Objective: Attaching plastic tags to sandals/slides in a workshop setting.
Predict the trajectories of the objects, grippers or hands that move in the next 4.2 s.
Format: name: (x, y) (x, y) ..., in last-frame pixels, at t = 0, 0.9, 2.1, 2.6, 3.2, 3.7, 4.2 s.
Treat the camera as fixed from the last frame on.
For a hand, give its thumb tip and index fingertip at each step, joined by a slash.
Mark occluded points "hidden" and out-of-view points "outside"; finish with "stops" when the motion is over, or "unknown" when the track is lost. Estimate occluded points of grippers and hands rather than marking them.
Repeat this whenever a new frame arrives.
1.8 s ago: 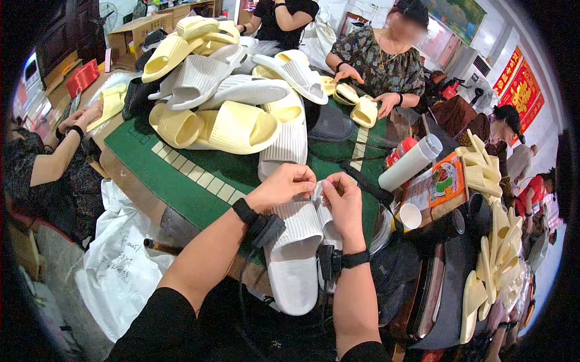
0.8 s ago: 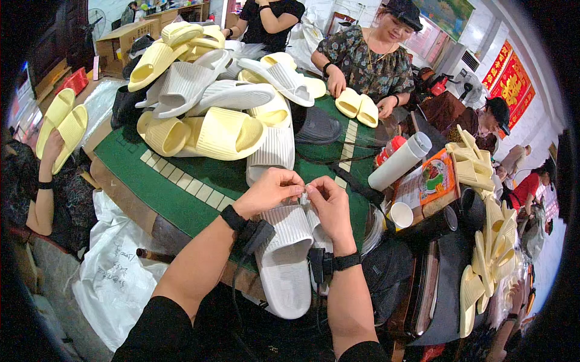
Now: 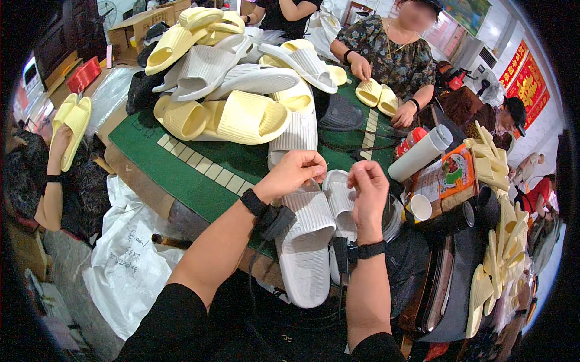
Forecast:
pair of light grey slides: (314, 237) (321, 237) (153, 127) (127, 144) (117, 177) stops
left hand: (324, 170)/(324, 173) (338, 224)/(344, 189) (153, 121)/(143, 93) (124, 119)/(115, 102) (174, 146)/(174, 140) (175, 140)/(175, 135) (186, 180)/(187, 172)

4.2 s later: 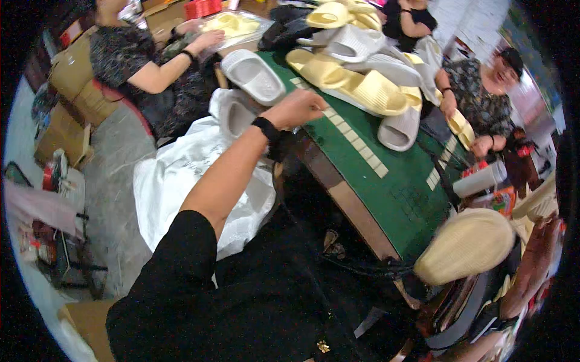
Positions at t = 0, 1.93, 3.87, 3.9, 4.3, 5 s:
yellow ribbed slide: (464, 244) (396, 199) (355, 180) (355, 180) (376, 186) (388, 189)
left hand: (318, 115)/(320, 110) (377, 194)/(391, 164) (346, 175)/(354, 142) (347, 174)/(355, 143) (372, 183)/(377, 151) (398, 258)/(420, 211)

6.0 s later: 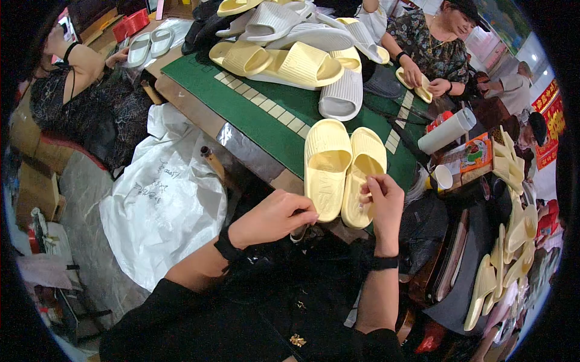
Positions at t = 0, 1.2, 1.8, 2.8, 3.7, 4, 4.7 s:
thin plastic loop tag: (343, 206) (329, 225) (342, 168) (357, 143) (356, 139) (369, 121) (373, 108)
left hand: (314, 218)/(311, 217) (315, 229)/(312, 224) (318, 158)/(319, 146) (360, 123)/(355, 118) (358, 126)/(356, 124) (361, 122)/(360, 121) (360, 105)/(360, 111)
right hand: (371, 180)/(370, 179) (348, 234)/(343, 223) (365, 188)/(364, 186) (357, 179)/(359, 175) (362, 179)/(362, 170) (374, 124)/(376, 116) (377, 115)/(377, 118)

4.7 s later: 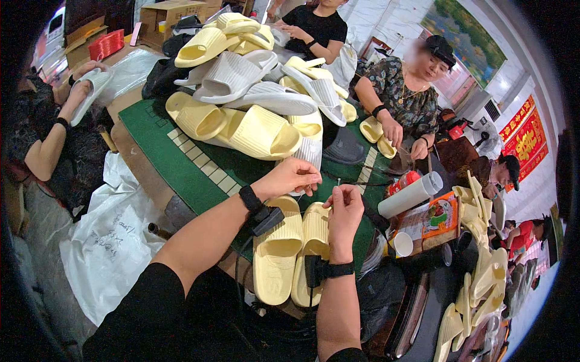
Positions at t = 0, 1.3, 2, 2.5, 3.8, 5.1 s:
thin plastic loop tag: (332, 180) (334, 197) (324, 194) (323, 195) (329, 191) (328, 190)
left hand: (318, 178)/(317, 183) (324, 194)/(325, 200) (321, 196)/(320, 201) (321, 197)/(320, 200) (321, 194)/(320, 195) (323, 193)/(322, 194)

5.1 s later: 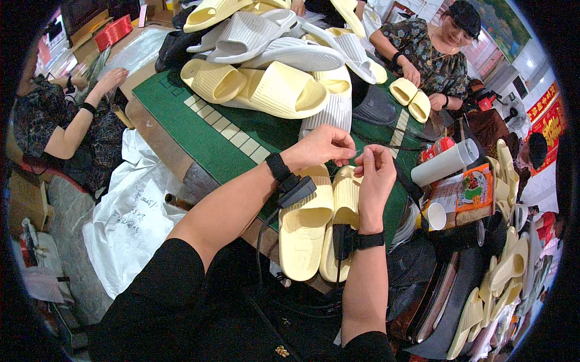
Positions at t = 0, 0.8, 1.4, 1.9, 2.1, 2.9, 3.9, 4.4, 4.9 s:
right hand: (367, 151)/(365, 150) (362, 153)/(359, 155) (361, 152)/(359, 155) (361, 151)/(359, 153) (359, 152)/(359, 154) (361, 153)/(361, 155) (358, 152)/(356, 155) (355, 153)/(353, 156) (363, 151)/(360, 155)

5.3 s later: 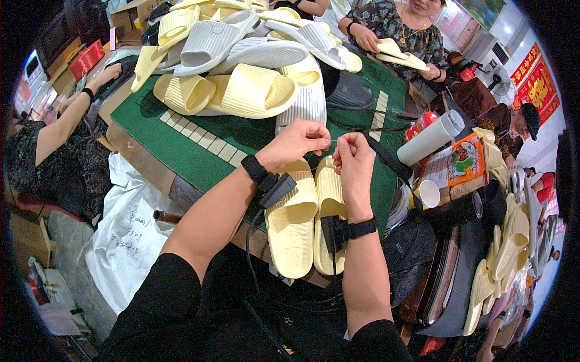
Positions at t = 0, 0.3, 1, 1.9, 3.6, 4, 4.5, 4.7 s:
yellow ribbed slide: (292, 221) (292, 221) (292, 221) (292, 221) (188, 212) (145, 141) (151, 166) (151, 166)
yellow ribbed slide with size sticker: (330, 214) (330, 214) (330, 214) (330, 214) (228, 184) (201, 116) (200, 137) (200, 137)
left hand: (330, 143)/(328, 146) (330, 144)/(328, 147) (330, 144)/(328, 147) (331, 144)/(331, 148) (220, 139)/(235, 111) (191, 105)/(177, 83) (200, 123)/(204, 97) (258, 198)/(274, 168)
right hand: (340, 139)/(339, 144) (339, 139)/(338, 143) (337, 140)/(335, 143) (358, 133)/(356, 135) (481, 338)/(473, 334) (465, 305)/(464, 300) (532, 280)/(534, 273) (532, 256)/(534, 253)

